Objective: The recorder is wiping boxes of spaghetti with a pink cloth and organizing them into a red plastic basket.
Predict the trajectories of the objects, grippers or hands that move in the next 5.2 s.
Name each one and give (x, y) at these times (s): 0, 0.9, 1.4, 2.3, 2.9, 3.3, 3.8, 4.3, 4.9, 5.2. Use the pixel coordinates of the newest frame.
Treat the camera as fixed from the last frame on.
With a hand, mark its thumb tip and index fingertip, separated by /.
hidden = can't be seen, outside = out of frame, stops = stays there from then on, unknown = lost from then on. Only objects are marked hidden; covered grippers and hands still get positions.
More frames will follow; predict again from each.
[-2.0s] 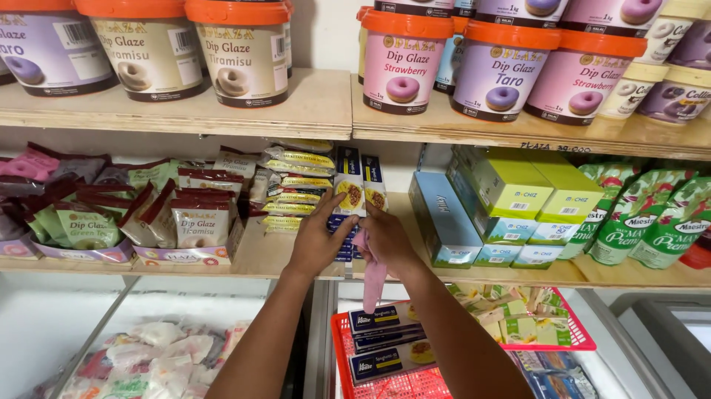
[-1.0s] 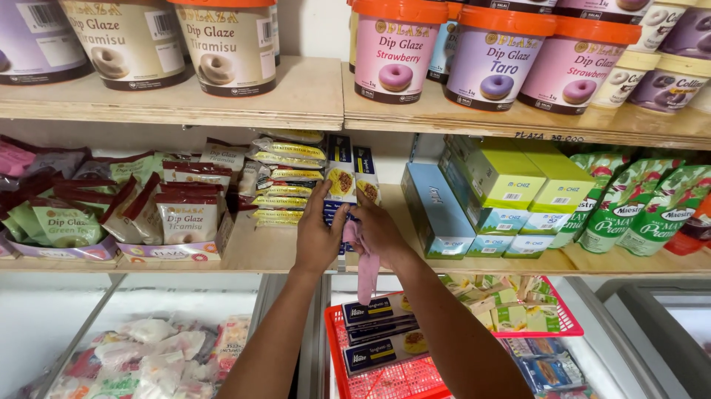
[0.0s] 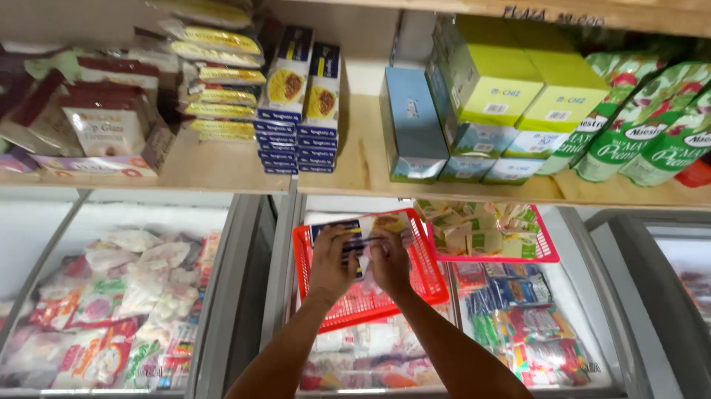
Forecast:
pink cloth: (372, 269) (392, 300) (414, 261) (360, 280) (395, 278) (375, 283) (352, 298) (384, 287) (386, 271) (363, 297)
blue and white spaghetti box: (358, 262) (380, 281) (375, 287) (380, 283) (378, 290) (378, 288) (379, 286) (381, 292) (380, 277) (383, 281)
left hand: (352, 253)/(349, 232) (357, 309)/(335, 282) (360, 311)/(333, 285) (361, 307)/(330, 285) (363, 310)/(338, 292) (350, 306)/(334, 294) (342, 308)/(337, 294) (350, 321)/(333, 287) (353, 308)/(342, 299) (356, 311)/(341, 321)
right hand: (374, 244)/(375, 232) (398, 293)/(400, 289) (403, 276)/(398, 261) (354, 310)/(349, 297) (414, 278)/(409, 262) (396, 290)/(382, 276) (359, 338)/(353, 321) (376, 325)/(373, 309) (374, 309)/(370, 292) (391, 303)/(385, 304)

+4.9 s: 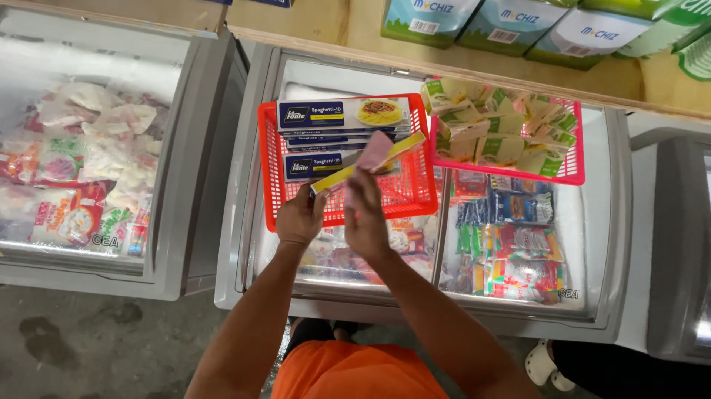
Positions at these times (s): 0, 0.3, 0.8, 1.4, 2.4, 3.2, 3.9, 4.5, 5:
pink cloth: (371, 157) (340, 184) (390, 206) (382, 198) (323, 140) (285, 36) (275, 11) (282, 31) (330, 142)
blue and white spaghetti box: (368, 162) (371, 167) (357, 174) (354, 137) outside outside outside outside outside
left hand: (328, 194)/(317, 181) (330, 198)/(312, 207) (298, 178)/(300, 176) (332, 124)/(315, 101) outside outside outside outside (265, 102)/(254, 74)
right hand: (349, 201)/(346, 181) (373, 195)/(366, 195) (411, 174)/(417, 166) (390, 176)/(390, 169) (347, 85)/(359, 59) outside outside outside (343, 77)/(344, 55)

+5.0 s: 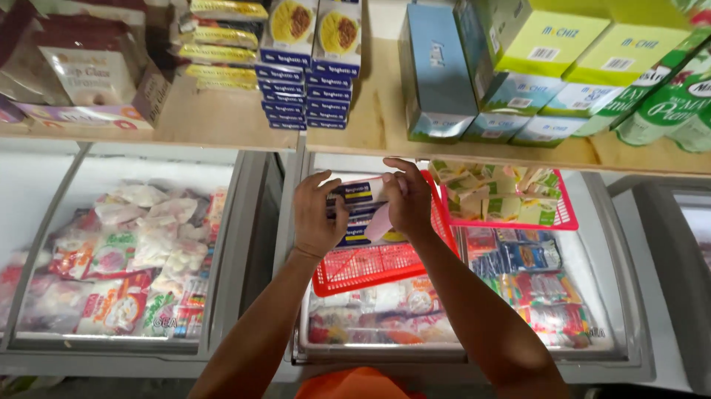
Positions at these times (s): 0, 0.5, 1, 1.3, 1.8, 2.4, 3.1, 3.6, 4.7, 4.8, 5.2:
pink cloth: (380, 223) (400, 249) (418, 249) (404, 258) (421, 243) (424, 247) (405, 263) (390, 267) (435, 244) (419, 256) (432, 250)
blue and white spaghetti box: (361, 234) (379, 243) (393, 248) (398, 257) (397, 256) (397, 258) (401, 255) (401, 268) (403, 265) (403, 264) (386, 263)
left hand: (338, 199)/(335, 182) (355, 259)/(340, 236) (368, 278)/(349, 253) (384, 280)/(355, 252) (383, 279)/(358, 259) (370, 286)/(357, 258) (383, 276)/(374, 257) (351, 267)/(361, 266) (365, 260)/(378, 278) (365, 259)/(379, 272) (338, 266)/(355, 272)
right hand: (387, 177)/(385, 163) (417, 234)/(427, 222) (420, 252)/(419, 244) (402, 260)/(407, 254) (424, 245)/(425, 235) (425, 249)/(426, 239) (409, 272)/(413, 264) (393, 281)/(396, 271) (431, 258)/(437, 249) (410, 273)/(415, 262) (427, 259)/(432, 254)

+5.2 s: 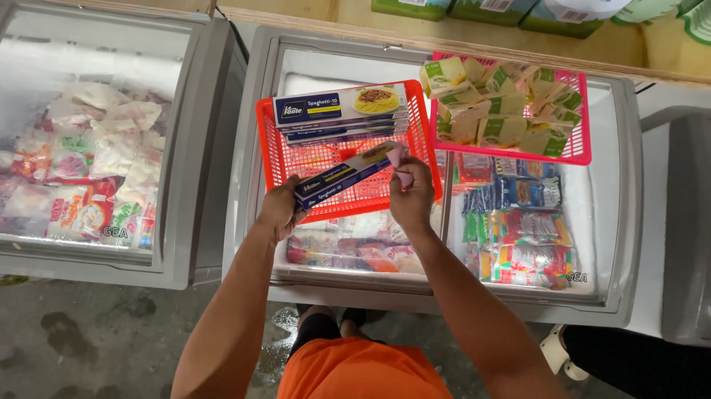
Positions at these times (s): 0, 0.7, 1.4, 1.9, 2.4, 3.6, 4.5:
pink cloth: (400, 165) (387, 167) (355, 186) (388, 194) (393, 180) (301, 11) outside
blue and white spaghetti box: (349, 175) (349, 175) (349, 180) (368, 185) (371, 172) outside outside
left hand: (290, 175)/(312, 183) (309, 182)/(318, 205) (306, 186)/(334, 201) (340, 227)/(338, 209) (342, 215)/(348, 199) outside outside
right hand: (393, 175)/(398, 170) (391, 168)/(397, 155) (360, 188)/(365, 177) (396, 163)/(408, 157) (402, 146)/(409, 128) outside outside

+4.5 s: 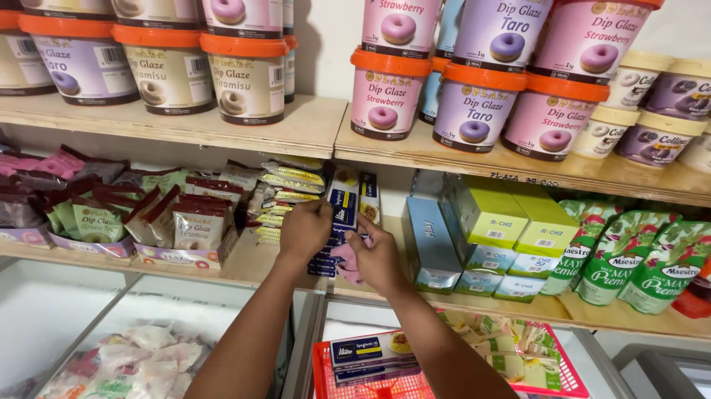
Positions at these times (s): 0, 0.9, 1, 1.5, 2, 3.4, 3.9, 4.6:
pink cloth: (347, 262) (343, 258) (343, 254) (342, 256) (367, 330) outside outside outside
blue and white spaghetti box: (372, 348) (372, 348) (372, 348) (372, 348) (372, 348) outside outside outside
left hand: (327, 203)/(327, 205) (335, 224)/(323, 199) (335, 225)/(324, 199) (338, 226)/(322, 199) (342, 303)/(341, 292) outside outside outside
right hand: (348, 236)/(354, 215) (346, 225)/(349, 209) (345, 220)/(350, 204) (350, 222)/(371, 196) (372, 304)/(372, 298) outside outside outside

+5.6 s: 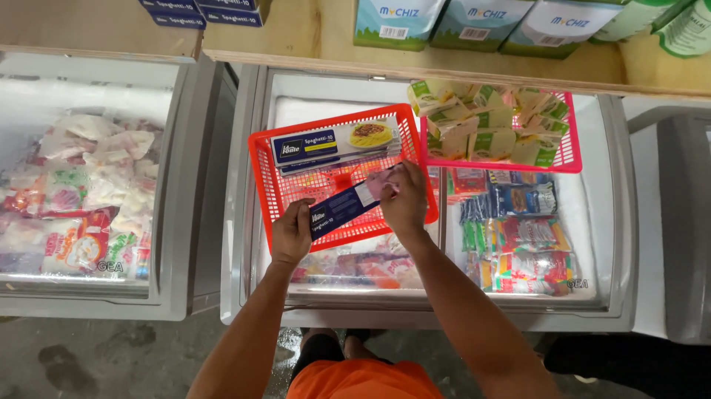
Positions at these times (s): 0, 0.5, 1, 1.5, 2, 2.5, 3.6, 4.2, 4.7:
pink cloth: (381, 184) (360, 191) (309, 216) (325, 207) (392, 188) (381, 167) (214, 132) (165, 13) outside
blue and white spaghetti box: (353, 202) (348, 200) (359, 190) (361, 190) (360, 177) (348, 154) outside outside outside
left hand: (304, 203)/(308, 196) (302, 207)/(305, 199) (314, 225)/(307, 195) (314, 202)/(315, 195) (301, 188)/(313, 193) (262, 161)/(282, 155) outside outside outside
right hand: (394, 183)/(397, 179) (379, 190)/(385, 182) (330, 223)/(325, 209) (332, 228)/(334, 217) (414, 170)/(400, 174) (420, 144)/(409, 128) (236, 5)/outside outside outside

